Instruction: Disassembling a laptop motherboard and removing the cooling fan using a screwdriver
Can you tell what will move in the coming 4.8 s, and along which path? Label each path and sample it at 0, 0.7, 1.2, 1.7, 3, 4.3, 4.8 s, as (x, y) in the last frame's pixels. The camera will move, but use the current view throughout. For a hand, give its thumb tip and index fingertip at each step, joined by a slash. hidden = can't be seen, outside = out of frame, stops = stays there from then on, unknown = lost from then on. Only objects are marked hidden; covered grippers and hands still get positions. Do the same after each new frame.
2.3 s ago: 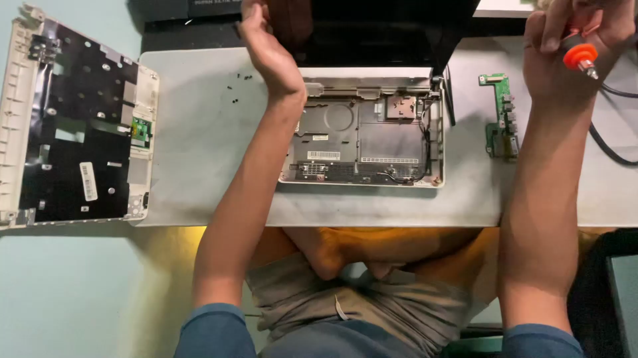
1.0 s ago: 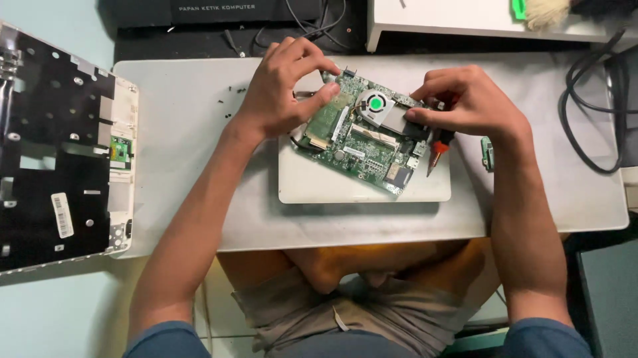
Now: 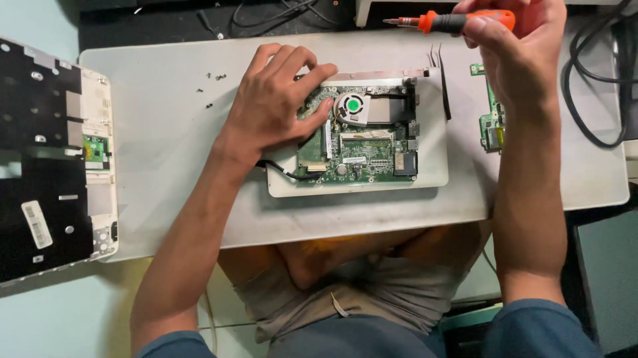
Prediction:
orange and black screwdriver: (454, 22) (434, 49) (427, 53) (423, 56) (387, 57) (401, 85) (387, 98)
left hand: (331, 97)/(332, 70) (355, 117)/(361, 103) (356, 118)/(356, 104) (359, 122)/(360, 89) (360, 123)/(359, 95) (367, 130)/(358, 105) (365, 131)/(355, 108)
right hand: (468, 22)/outside (452, 19)/(451, 11) (435, 27)/(440, 17) (432, 31)/(438, 24) (385, 43)/(430, 51) (397, 93)/(404, 89) (391, 86)/(421, 94)

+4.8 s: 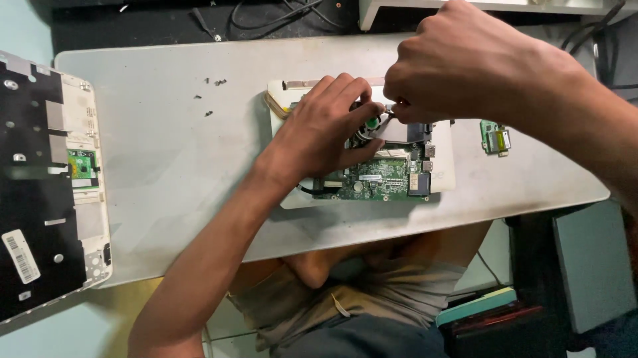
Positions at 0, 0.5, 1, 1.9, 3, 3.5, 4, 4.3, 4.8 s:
orange and black screwdriver: (401, 103) (421, 88) (414, 64) (399, 54) (401, 57) (399, 50) (394, 49) (387, 79) (380, 83)
green motherboard with cooling fan: (373, 149) (372, 148) (360, 133) (362, 136) (361, 137) (360, 136) (366, 140) stops
left hand: (379, 136)/(370, 113) (380, 135)/(375, 112) (372, 126)/(359, 98) (374, 125)/(360, 98) (373, 129)/(362, 101) (373, 133)/(361, 102) (347, 102)/(347, 85) (337, 119)/(337, 98) (349, 118)/(345, 105)
right hand: (404, 91)/(435, 99) (381, 72)/(398, 81) (409, 69)/(410, 39) (377, 37)/(404, 35) (397, 52)/(394, 34) (383, 69)/(394, 38) (398, 58)/(393, 35) (372, 86)/(389, 74) (366, 89)/(386, 75)

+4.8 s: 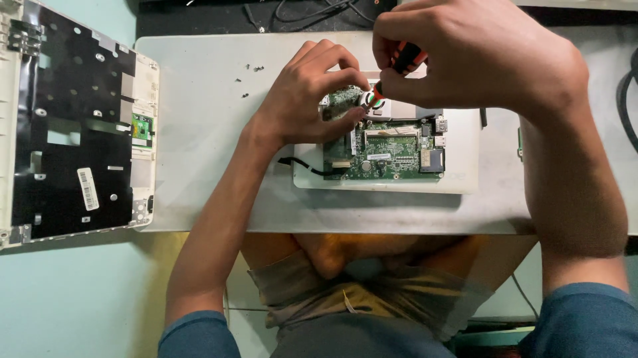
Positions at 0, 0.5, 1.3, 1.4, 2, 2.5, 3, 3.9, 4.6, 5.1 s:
orange and black screwdriver: (397, 70) (428, 37) (419, 55) (420, 55) (424, 54) (427, 56) (399, 86) (397, 89) (394, 91) (374, 94)
tiny black screw: hidden (289, 27) (300, 50) stops
left hand: (366, 104)/(363, 91) (284, 30)/(284, 30) (277, 56)/(275, 47) (269, 72)/(268, 65) (261, 69)/(260, 68) (250, 61)/(251, 60) (261, 30)/(266, 30) (354, 121)/(354, 95) stops
right hand: (382, 74)/(404, 61) (425, 38)/(428, 30) (408, 46)/(424, 37) (408, 47)/(426, 37) (409, 43)/(430, 39) (404, 61)/(430, 43) (387, 104)/(400, 82) (386, 104)/(401, 82) (382, 106)/(399, 84) (375, 100)/(418, 95)

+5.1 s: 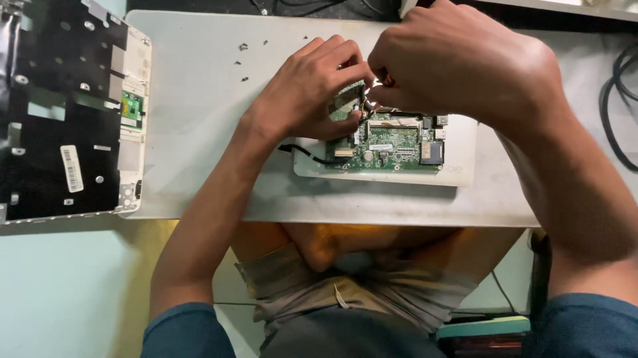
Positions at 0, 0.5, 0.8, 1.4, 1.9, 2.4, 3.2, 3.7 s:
orange and black screwdriver: (383, 82) (381, 77) (404, 75) (397, 71) (389, 63) (385, 76) (387, 63) (383, 57)
left hand: (357, 112)/(364, 81) (357, 109)/(353, 82) (353, 90)/(360, 74) (365, 67)/(377, 58) (359, 70)/(361, 68) (363, 79)/(352, 76) (367, 82)/(371, 68) (357, 78)/(370, 68)
right hand: (383, 88)/(427, 85) (343, 67)/(350, 51) (367, 70)/(404, 63) (368, 98)/(387, 53) (384, 60)/(394, 55) (377, 96)/(386, 67) (367, 53)/(406, 56) (354, 79)/(376, 44)

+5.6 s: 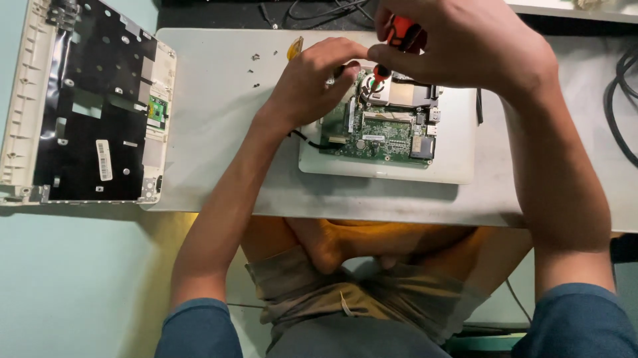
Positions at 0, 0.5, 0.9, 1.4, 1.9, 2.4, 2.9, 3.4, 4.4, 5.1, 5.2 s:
orange and black screwdriver: (393, 48) (433, 42) (463, 38) (497, 34) (508, 30) (508, 40) (507, 37) (511, 32) (465, 64) (438, 76) (438, 87)
tiny black screw: hidden (321, 16) (312, 36) (307, 29) (286, 13) (310, 50) (320, 44) stops
left hand: (359, 65)/(372, 61) (319, 23)/(315, 23) (313, 42)/(313, 35) (305, 33)/(305, 35) (283, 18)/(286, 15) (311, 52)/(307, 47) (319, 47)/(318, 46) (296, 26)/(294, 32) (389, 111)/(392, 95) stops

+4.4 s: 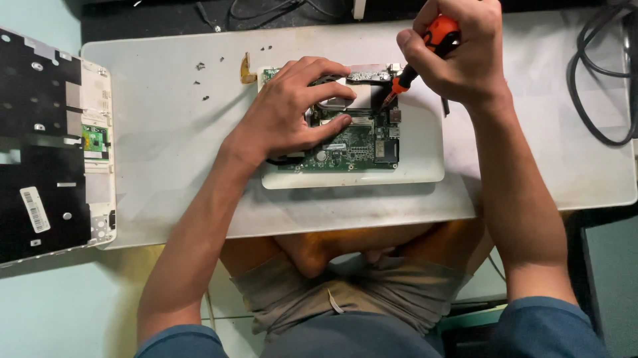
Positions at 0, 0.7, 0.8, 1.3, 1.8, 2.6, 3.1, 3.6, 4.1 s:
orange and black screwdriver: (421, 60) (394, 76) (395, 87) (394, 74) (397, 71) (397, 69) (399, 66) (413, 68) (441, 17)
left hand: (348, 118)/(348, 101) (349, 118)/(348, 100) (348, 118)/(348, 100) (352, 119)/(348, 100) (352, 120)/(348, 101) (373, 121)/(376, 91) (372, 123)/(375, 93) (372, 121)/(373, 93) (380, 104)/(377, 87)
right hand: (404, 34)/(427, 46) (386, 72)/(428, 79) (392, 83)/(435, 85) (356, 54)/(371, 54) (409, 88)/(391, 55) (373, 76)/(397, 59) (380, 66)/(401, 48) (387, 79)/(399, 43) outside

